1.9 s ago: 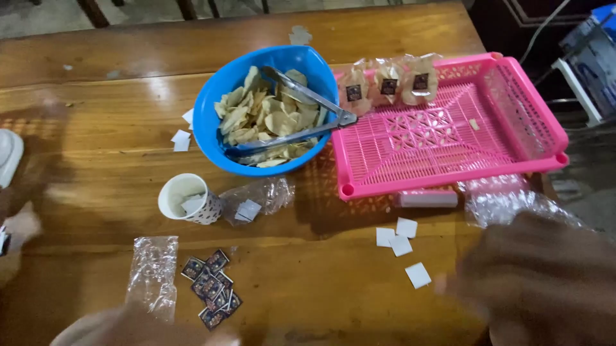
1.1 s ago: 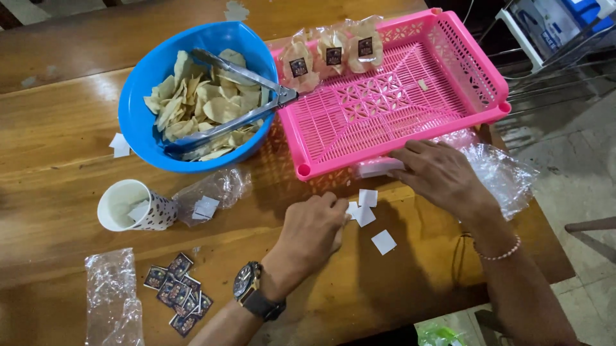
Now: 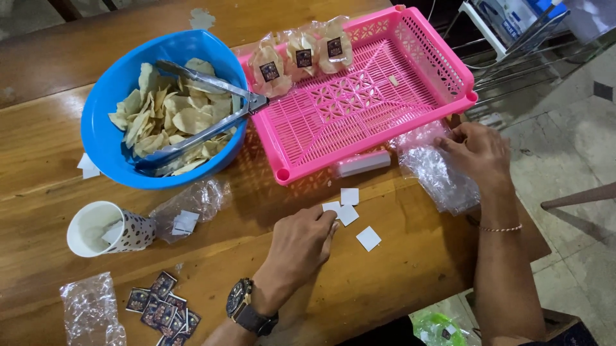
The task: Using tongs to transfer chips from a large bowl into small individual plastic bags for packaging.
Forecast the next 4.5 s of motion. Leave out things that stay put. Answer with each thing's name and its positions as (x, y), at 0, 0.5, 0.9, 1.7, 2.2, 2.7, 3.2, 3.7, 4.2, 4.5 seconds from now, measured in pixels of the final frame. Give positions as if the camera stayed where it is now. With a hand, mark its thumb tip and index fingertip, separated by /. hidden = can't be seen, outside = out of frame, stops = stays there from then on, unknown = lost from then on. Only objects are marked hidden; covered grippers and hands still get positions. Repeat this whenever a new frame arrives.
small clear plastic bag: hidden hidden hidden (446, 153) (435, 98) (444, 137) (438, 86) (345, 147) (347, 156) (333, 156)
left hand: (332, 225)/(323, 233) (339, 225)/(328, 236) (403, 196)/(411, 185) (425, 143)/(419, 148) (417, 124)/(417, 126) (423, 142)/(423, 148) (385, 107)/(389, 104) (296, 147)/(303, 142) (313, 159)/(318, 158) (304, 148)/(303, 139)
right hand: (429, 138)/(451, 142) (451, 129)/(460, 127) (444, 129)/(449, 122) (458, 124)/(453, 126) (447, 121)/(446, 126) (463, 150)/(458, 148) (475, 160)/(469, 158) (528, 130)/(506, 121) (391, 149)/(375, 125) (347, 119)/(345, 124)

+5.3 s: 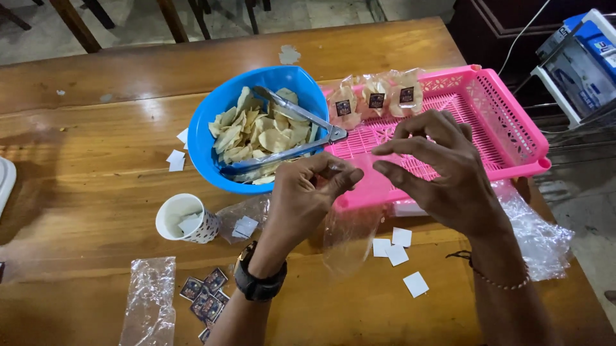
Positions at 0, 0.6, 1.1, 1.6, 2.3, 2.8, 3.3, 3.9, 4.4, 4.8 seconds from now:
small clear plastic bag: (354, 211) (406, 155) (392, 177) (407, 151) (378, 197) (380, 201) (366, 191) (367, 191) (388, 194) (384, 199)
left hand: (361, 178)/(357, 179) (371, 186)/(371, 179) (359, 193)/(367, 178) (343, 170)/(343, 171) (368, 176)/(370, 174) (371, 179)/(370, 170) (357, 168)/(352, 166) (359, 168)/(355, 169) (367, 174)/(369, 152) (359, 179)/(367, 159)
right hand: (377, 168)/(380, 152) (452, 109)/(454, 110) (428, 134)/(422, 129) (463, 101)/(453, 107) (399, 159)/(393, 163) (385, 162)/(389, 161) (401, 156)/(402, 133) (384, 165)/(392, 136) (386, 166)/(385, 157) (383, 174)/(378, 163)

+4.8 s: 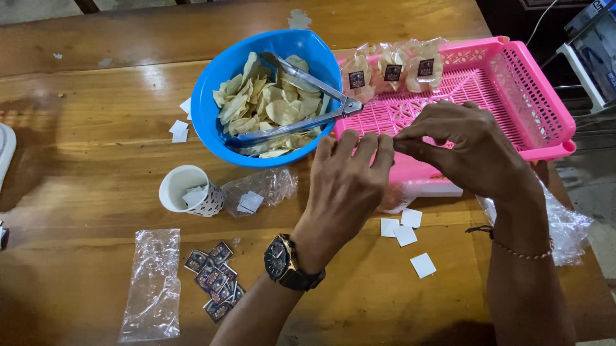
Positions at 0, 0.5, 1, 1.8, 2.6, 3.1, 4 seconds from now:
small clear plastic bag: (397, 178) (377, 194) (383, 174) (395, 118) (408, 164) (400, 144) (388, 147)
left hand: (370, 156)/(382, 134) (373, 150)/(365, 152) (351, 130)/(362, 128) (290, 96)/(293, 83) (405, 167)/(398, 171) (392, 156)/(392, 153) (392, 152)/(390, 150)
right hand: (398, 151)/(393, 139) (402, 154)/(395, 147) (410, 133)/(402, 138) (460, 111)/(455, 116) (414, 148)/(423, 157) (407, 141)/(411, 147) (397, 141)/(399, 139)

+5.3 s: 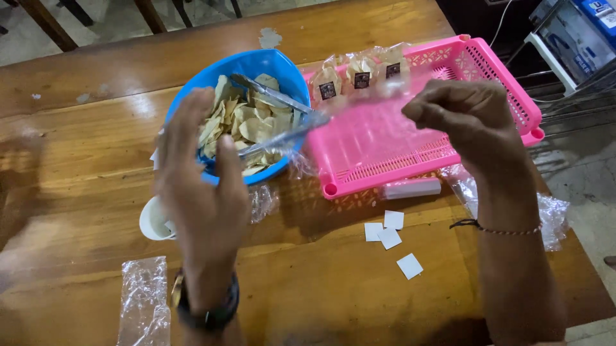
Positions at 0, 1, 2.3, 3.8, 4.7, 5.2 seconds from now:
small clear plastic bag: (361, 130) (369, 203) (346, 179) (352, 179) (348, 227) (328, 218)
left hand: (230, 144)/(223, 103) (357, 192)/(354, 163) (352, 165)/(335, 175) (351, 165)/(348, 163) (355, 177)/(355, 146) (350, 167)/(344, 145)
right hand: (413, 113)/(412, 116) (363, 182)/(367, 177) (371, 162)/(361, 135) (362, 157)/(370, 152) (362, 157)/(369, 149) (359, 148)/(361, 144)

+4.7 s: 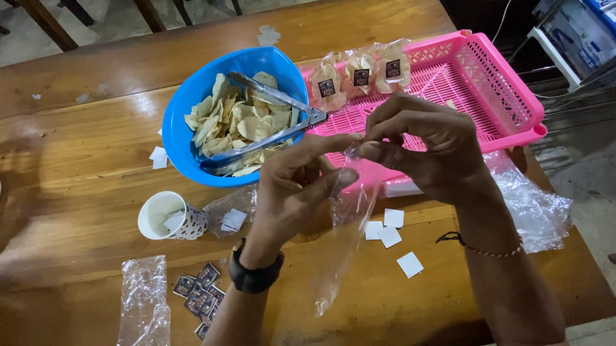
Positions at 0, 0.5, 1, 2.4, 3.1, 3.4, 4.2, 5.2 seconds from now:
small clear plastic bag: (345, 226) (324, 216) (304, 222) (332, 180) (355, 232) (334, 237) (313, 251) (342, 201)
left hand: (351, 175)/(351, 144) (346, 165)/(340, 143) (320, 149)/(325, 145) (343, 167)/(331, 168) (332, 163)/(353, 146) (335, 175)/(337, 176) (327, 171)/(328, 177) (334, 213)/(335, 218)
right hand: (359, 155)/(365, 147) (356, 146)/(357, 142) (347, 147)/(352, 146) (347, 170)/(343, 149) (361, 162)/(360, 153) (379, 175)/(375, 170) (362, 196)/(352, 192) (354, 178)/(351, 174)

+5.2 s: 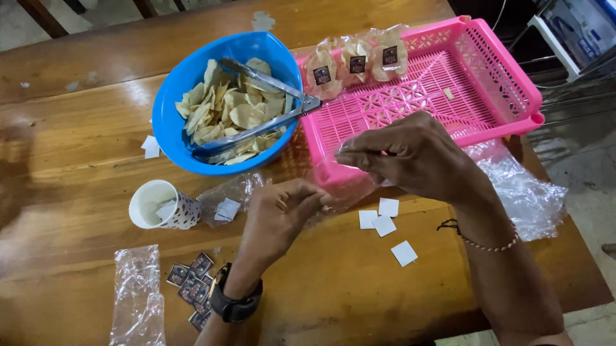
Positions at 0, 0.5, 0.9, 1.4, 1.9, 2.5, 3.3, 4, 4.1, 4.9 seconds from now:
small clear plastic bag: (337, 187) (329, 196) (332, 186) (341, 185) (353, 179) (327, 202) (317, 200) (319, 200) (316, 201) (302, 196)
metal tongs: (258, 108) (258, 108) (258, 108) (258, 108) (258, 108) (258, 108) (258, 108) (249, 106) (255, 95) (294, 72)
left hand: (329, 199)/(330, 205) (318, 213)/(323, 212) (303, 204)/(314, 199) (310, 216)/(314, 202) (316, 232)/(322, 214) (342, 256)/(360, 189) (336, 232)/(339, 200) (325, 232)/(335, 195) (324, 231)/(332, 195) (318, 221)/(317, 202)
right hand: (348, 164)/(345, 160) (356, 198)/(354, 195) (363, 156)/(348, 152) (379, 141)/(366, 134) (383, 165)/(374, 156) (345, 234)/(325, 228) (288, 144)/(291, 98) (259, 138)/(271, 76) (265, 127)/(284, 79) (315, 76)/(305, 58)

